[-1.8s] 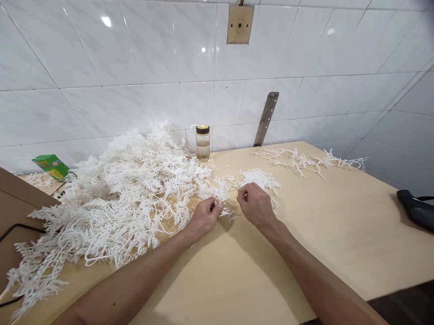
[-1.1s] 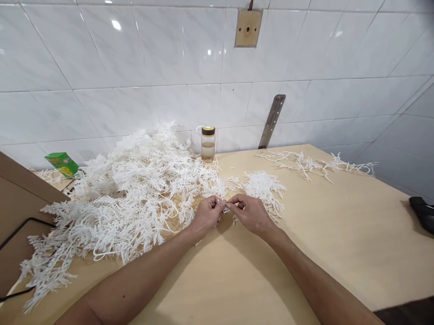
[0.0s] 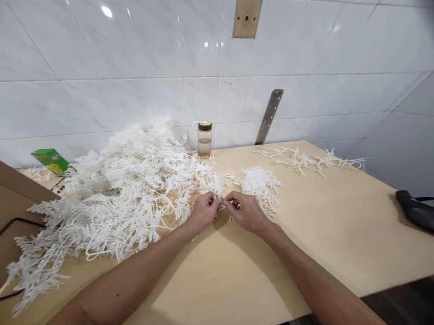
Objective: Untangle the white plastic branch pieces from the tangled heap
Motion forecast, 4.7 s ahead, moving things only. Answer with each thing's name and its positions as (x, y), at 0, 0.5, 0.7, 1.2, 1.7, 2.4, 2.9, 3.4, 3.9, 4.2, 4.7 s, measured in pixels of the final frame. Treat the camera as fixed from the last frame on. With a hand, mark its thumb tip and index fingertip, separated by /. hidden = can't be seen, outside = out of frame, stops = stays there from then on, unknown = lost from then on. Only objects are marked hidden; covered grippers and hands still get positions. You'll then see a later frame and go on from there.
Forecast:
right hand: (227, 203)/(226, 206) (229, 200)/(229, 203) (239, 190)/(241, 193) (226, 198)/(225, 200) (226, 202)/(226, 206) (230, 200)/(230, 203) (225, 199)/(224, 202) (223, 202)/(223, 205) (220, 209)/(220, 214) (235, 194)/(236, 197) (221, 204)/(221, 206)

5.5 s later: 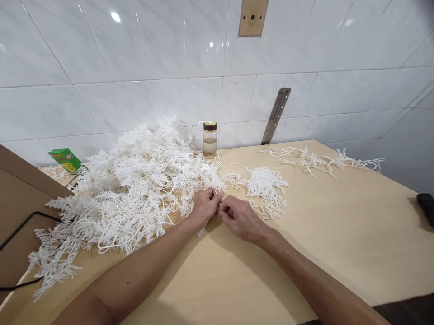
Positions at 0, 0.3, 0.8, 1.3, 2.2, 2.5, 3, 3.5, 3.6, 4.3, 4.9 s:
white plastic branch piece: (218, 192) (223, 189) (228, 191) (228, 191) (228, 191) (226, 192) (224, 190) (224, 190) (223, 189) (224, 190) (223, 194)
left hand: (225, 192)/(219, 200) (230, 197)/(227, 203) (230, 201)/(230, 204) (232, 194)/(225, 201) (233, 194)/(226, 201) (234, 196)/(227, 203) (231, 192)/(223, 202) (231, 193)/(224, 201) (231, 193)/(224, 201) (233, 193)/(220, 203) (231, 197)/(220, 206)
right hand: (225, 211)/(225, 215) (248, 190)/(250, 189) (236, 193)/(239, 200) (234, 194)/(237, 201) (231, 199)/(236, 208) (231, 204)/(238, 211) (244, 189)/(242, 190) (238, 195)/(238, 198) (237, 196)/(238, 199) (237, 195)/(236, 200) (248, 193)/(247, 197)

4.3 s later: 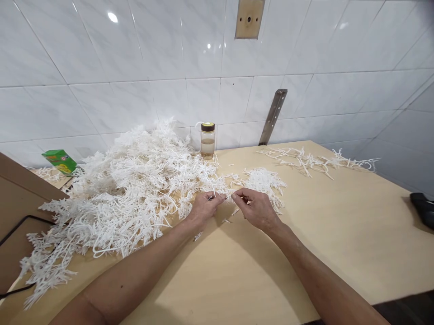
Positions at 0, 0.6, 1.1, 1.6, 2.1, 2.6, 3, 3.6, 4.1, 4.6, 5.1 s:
right hand: (234, 196)/(233, 202) (246, 194)/(244, 198) (239, 192)/(238, 195) (232, 197)/(233, 199) (233, 199)/(232, 199) (235, 198)/(233, 199) (232, 199)/(232, 199) (233, 203)/(233, 203) (246, 189)/(245, 188) (230, 196)/(231, 198) (232, 199)/(231, 202)

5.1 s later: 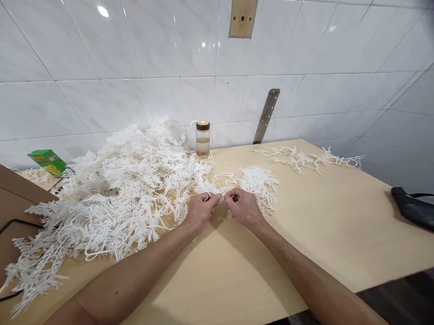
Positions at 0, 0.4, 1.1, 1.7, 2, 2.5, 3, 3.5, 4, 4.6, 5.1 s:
right hand: (227, 197)/(226, 200) (236, 192)/(236, 194) (223, 196)/(224, 200) (223, 198)/(225, 204) (222, 200)/(225, 207) (240, 190)/(239, 187) (222, 200)/(221, 202) (221, 201)/(224, 207) (235, 193)/(236, 197) (219, 201)/(220, 207) (239, 188)/(241, 190)

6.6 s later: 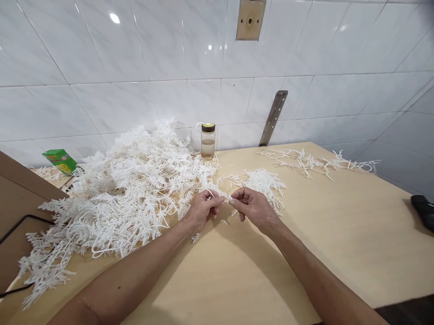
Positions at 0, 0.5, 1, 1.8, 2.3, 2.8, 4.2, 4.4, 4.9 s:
white plastic branch piece: (218, 193) (217, 194) (221, 199) stops
left hand: (226, 198)/(218, 200) (226, 197)/(222, 201) (229, 201)/(225, 202) (234, 205)/(228, 208) (235, 209)/(227, 209) (232, 201)/(224, 206) stops
right hand: (230, 200)/(233, 200) (226, 203)/(231, 203) (234, 200)/(233, 200) (230, 203)/(231, 207) (239, 198)/(238, 202) (230, 202)/(229, 207) (237, 196)/(237, 203) (228, 201)/(229, 208) (229, 205)/(228, 208)

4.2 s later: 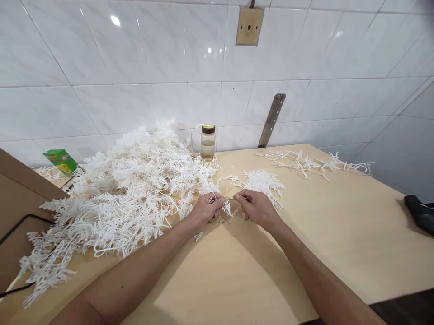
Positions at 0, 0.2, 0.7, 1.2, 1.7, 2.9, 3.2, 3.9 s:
right hand: (237, 196)/(237, 203) (229, 201)/(229, 208) (229, 205)/(228, 208) (243, 195)/(244, 197) (227, 204)/(228, 210) (240, 193)/(241, 201) (230, 202)/(231, 208) (229, 203)/(229, 208)

